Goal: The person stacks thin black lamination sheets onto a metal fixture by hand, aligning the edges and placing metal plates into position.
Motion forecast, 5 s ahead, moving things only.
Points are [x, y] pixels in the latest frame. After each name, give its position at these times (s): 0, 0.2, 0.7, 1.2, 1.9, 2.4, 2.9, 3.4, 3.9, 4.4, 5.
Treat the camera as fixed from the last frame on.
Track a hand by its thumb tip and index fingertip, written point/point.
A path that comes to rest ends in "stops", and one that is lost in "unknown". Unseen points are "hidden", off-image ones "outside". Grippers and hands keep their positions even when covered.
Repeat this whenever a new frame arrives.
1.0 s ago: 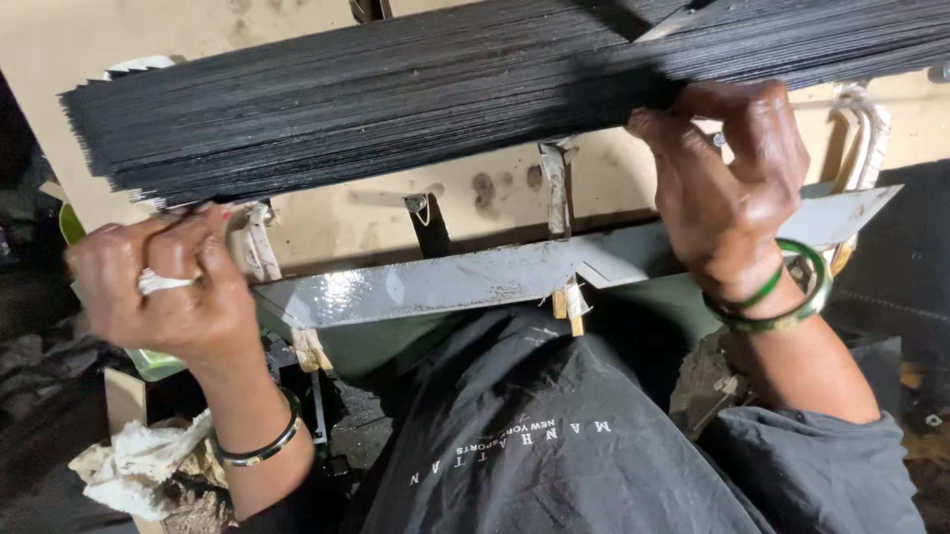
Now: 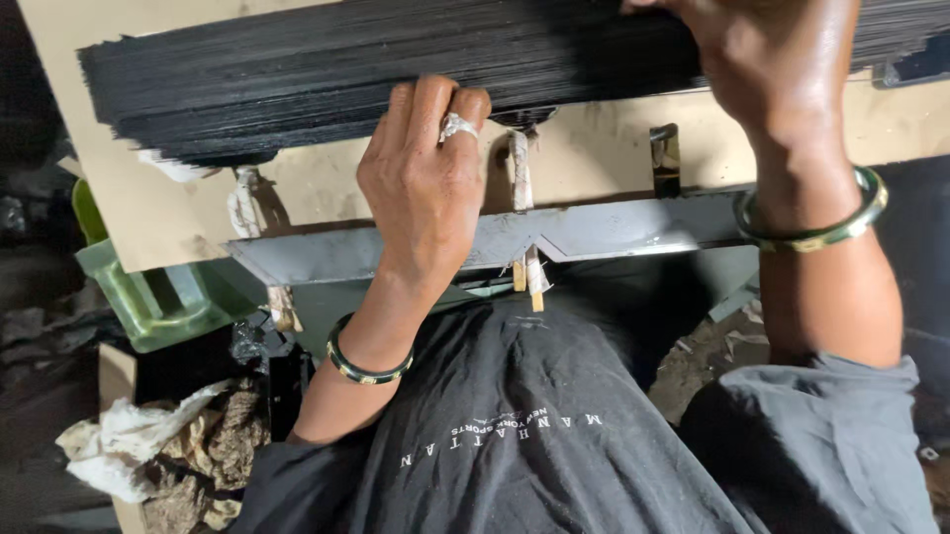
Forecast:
metal blade tool with black taped handle: outside outside [714, 119] [651, 195] [632, 3] [632, 3] [632, 3] hidden hidden hidden hidden
long thin gray lamination sheet: hidden hidden hidden hidden hidden [491, 123] [502, 123] [498, 109] [526, 211] [535, 227] [568, 170]
left hand: [469, 117]/[471, 103] [463, 112]/[469, 97] [465, 102]/[466, 98] [459, 126]/[474, 114] [374, 174]/[370, 143] [339, 169]/[335, 161] [333, 140]/[333, 148] [375, 153]/[362, 142] [513, 255]/[500, 181] [479, 236]/[492, 209] [413, 223]/[396, 205]

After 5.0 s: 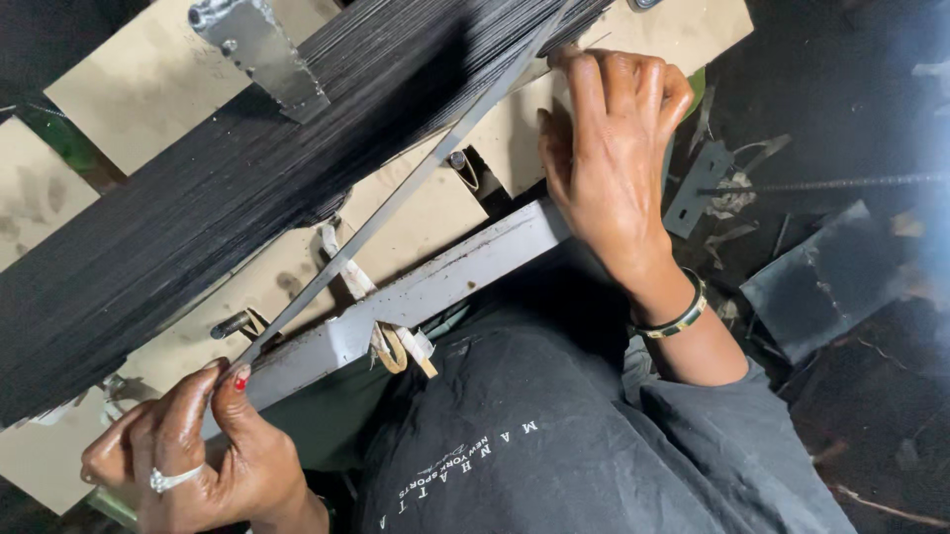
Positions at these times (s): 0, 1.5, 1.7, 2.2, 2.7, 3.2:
long thin gray lamination sheet: [338, 263] [333, 209] [328, 212] stops
left hand: [228, 385]/[214, 373] [306, 247]/[290, 252] [297, 249]/[281, 259] [303, 246]/[283, 244] [306, 234]/[289, 236] [306, 234]/[290, 240]
right hand: [545, 128]/[559, 59] outside [632, 3]/outside [637, 26]/outside [628, 45]/outside [621, 41]/outside

